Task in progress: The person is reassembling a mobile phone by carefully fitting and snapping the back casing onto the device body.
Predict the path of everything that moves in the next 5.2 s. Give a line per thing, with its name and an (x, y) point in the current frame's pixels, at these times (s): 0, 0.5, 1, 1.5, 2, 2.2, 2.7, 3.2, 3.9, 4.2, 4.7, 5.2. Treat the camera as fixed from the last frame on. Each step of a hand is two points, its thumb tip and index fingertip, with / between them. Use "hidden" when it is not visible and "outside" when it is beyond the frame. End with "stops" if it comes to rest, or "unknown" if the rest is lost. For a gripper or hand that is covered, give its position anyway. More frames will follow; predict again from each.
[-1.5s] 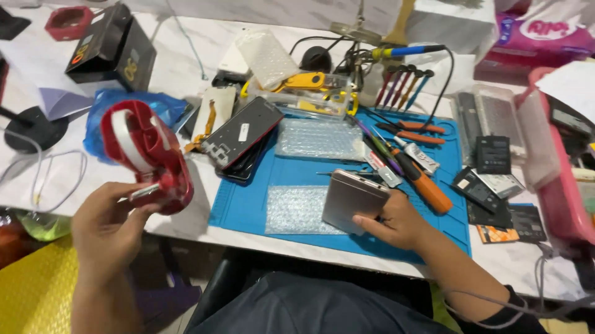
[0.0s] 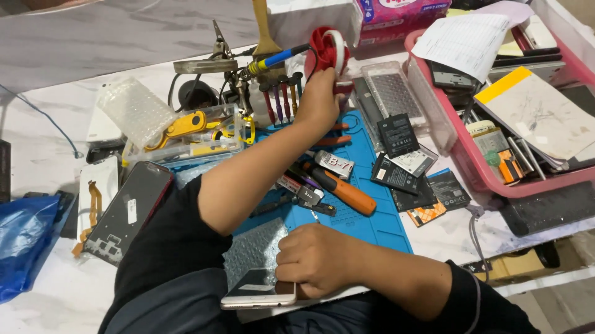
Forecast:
rose-gold Oppo phone: (260, 289) (270, 261) (244, 215) (237, 211) (239, 213) (238, 213) (230, 214) (238, 220) (237, 222) (247, 242) (249, 262) (242, 230)
left hand: (339, 95)/(339, 88) (329, 127)/(343, 122) (246, 217)/(240, 193) (242, 219)/(234, 195) (242, 218)/(236, 196) (240, 216)/(236, 194) (229, 204)/(231, 197) (243, 211)/(240, 201) (243, 211)/(235, 203) (251, 221)/(250, 219) (270, 247)/(270, 241) (258, 224)/(247, 212)
right hand: (273, 284)/(297, 274) (274, 276)/(290, 265) (302, 162)/(304, 158) (332, 79)/(340, 83) (338, 83)/(341, 87) (340, 89)/(342, 100) (309, 113)/(306, 127) (257, 187)/(274, 206) (252, 195)/(271, 200) (238, 223)/(258, 218) (244, 241)/(267, 208) (241, 204)/(278, 212)

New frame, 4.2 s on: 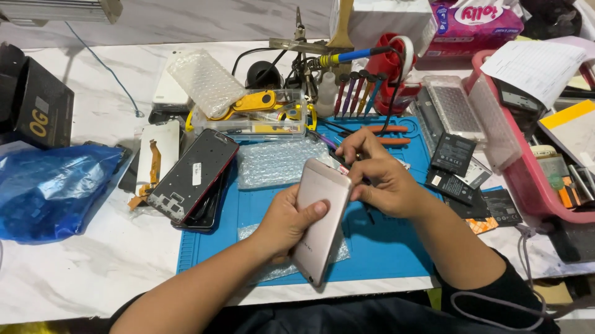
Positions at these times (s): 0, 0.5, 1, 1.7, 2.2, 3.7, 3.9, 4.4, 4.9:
rose-gold Oppo phone: (321, 221) (331, 238) (324, 207) (320, 216) (321, 205) (325, 197) (313, 188) (344, 171) (306, 157)
left hand: (331, 200)/(324, 199) (349, 227)/(341, 224) (335, 205)/(320, 192) (336, 196)/(328, 194) (329, 192)/(325, 183) (319, 197)/(317, 192) (305, 180)/(311, 172) (271, 189)/(311, 172) (300, 172)/(304, 161)
right hand: (343, 195)/(353, 195) (342, 214)/(358, 188) (342, 178)/(369, 194) (427, 92)/(436, 85) (409, 81)/(405, 85) (375, 172)/(375, 180) (355, 165)/(353, 168) (366, 135)/(389, 109) (371, 139)/(361, 153)

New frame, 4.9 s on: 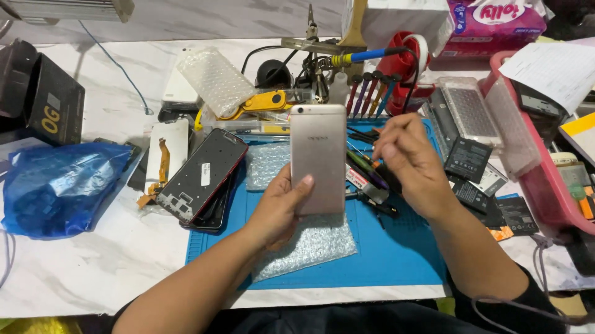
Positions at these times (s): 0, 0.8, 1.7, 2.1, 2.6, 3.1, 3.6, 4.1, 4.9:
rose-gold Oppo phone: (318, 160) (311, 151) (315, 161) (341, 181) (332, 183) (329, 191) (326, 190) (328, 192) (315, 211)
left hand: (311, 175)/(315, 163) (310, 173)/(311, 154) (308, 175)/(313, 167) (332, 198)/(335, 184) (299, 177)/(329, 169) (326, 188)/(326, 176) (333, 194)/(327, 174) (335, 200)/(324, 185) (297, 169)/(311, 190)
right hand: (387, 144)/(375, 158) (333, 191)/(351, 194) (339, 218)/(345, 214) (348, 177)/(345, 180) (344, 175)/(358, 193) (344, 177)/(360, 203) (347, 170)/(352, 203) (351, 171)/(357, 202) (351, 160)/(361, 170)

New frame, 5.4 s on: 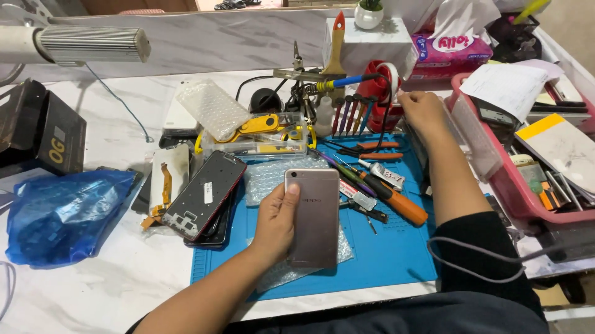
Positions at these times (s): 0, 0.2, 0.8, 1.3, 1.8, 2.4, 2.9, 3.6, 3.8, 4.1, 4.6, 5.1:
rose-gold Oppo phone: (312, 218) (308, 215) (307, 210) (305, 205) (305, 208) (307, 209) (308, 217) (311, 228) (309, 210) (315, 202) (314, 207) (308, 201)
left hand: (295, 179)/(312, 194) (292, 176)/(308, 190) (288, 173)/(301, 184) (289, 171)/(303, 188) (288, 177)/(302, 195) (286, 172)/(299, 187) (290, 175)/(302, 187) (301, 182)/(311, 199) (290, 178)/(305, 186) (317, 193)/(303, 178) (323, 193)/(310, 182) (315, 186)/(302, 181)
right hand: (398, 95)/(400, 101) (397, 94)/(395, 95) (408, 109)/(402, 118) (330, 168)/(341, 183) (320, 173)/(333, 178) (338, 167)/(341, 171) (332, 180)/(337, 184) (312, 175)/(327, 168) (391, 106)/(394, 104) (398, 101)/(396, 103) (399, 100)/(399, 98) (399, 111)/(399, 119)

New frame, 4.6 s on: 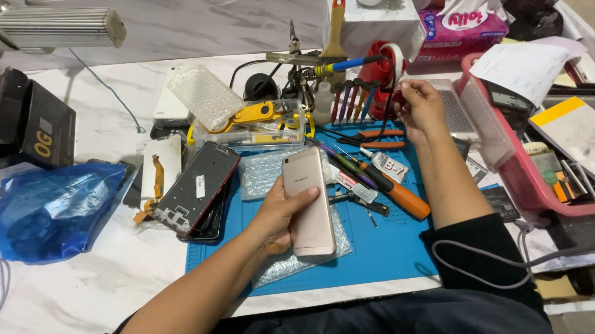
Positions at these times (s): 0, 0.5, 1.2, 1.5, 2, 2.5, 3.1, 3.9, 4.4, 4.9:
rose-gold Oppo phone: (309, 201) (303, 196) (293, 191) (295, 192) (293, 191) (295, 196) (301, 212) (282, 156) (329, 204) (318, 194)
left hand: (318, 187)/(305, 175) (309, 179)/(296, 173) (299, 172)/(283, 157) (307, 181)/(284, 160) (306, 183)/(280, 157) (316, 194)/(284, 162) (325, 212)/(301, 174) (267, 163)/(255, 145) (330, 208)/(323, 184) (320, 199)/(309, 175)
right hand: (402, 85)/(402, 83) (402, 96)/(402, 105) (321, 174)/(327, 182) (316, 183)/(328, 190) (320, 186)/(331, 192) (317, 195)/(328, 195) (316, 215)/(326, 211) (310, 186)/(312, 158) (336, 147)/(334, 124) (393, 90)/(392, 89)

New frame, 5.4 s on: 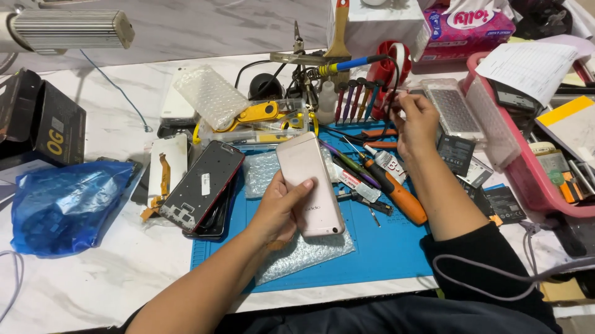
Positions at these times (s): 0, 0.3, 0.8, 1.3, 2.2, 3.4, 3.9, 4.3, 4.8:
rose-gold Oppo phone: (311, 185) (305, 184) (298, 181) (297, 183) (306, 204) (294, 167) (300, 172) (305, 175) (302, 178)
left hand: (309, 179)/(302, 167) (313, 181)/(300, 167) (298, 170)/(289, 158) (311, 178)/(293, 160) (328, 201)/(310, 177) (302, 170)/(287, 155) (310, 187)/(292, 152) (322, 202)/(292, 150) (324, 207)/(283, 144)
right hand: (400, 94)/(400, 101) (398, 98)/(398, 107) (330, 159)/(331, 174) (315, 173)/(330, 180) (319, 204)/(328, 201) (310, 184)/(336, 201) (406, 92)/(409, 99) (402, 87)/(398, 93) (407, 90)/(409, 89)

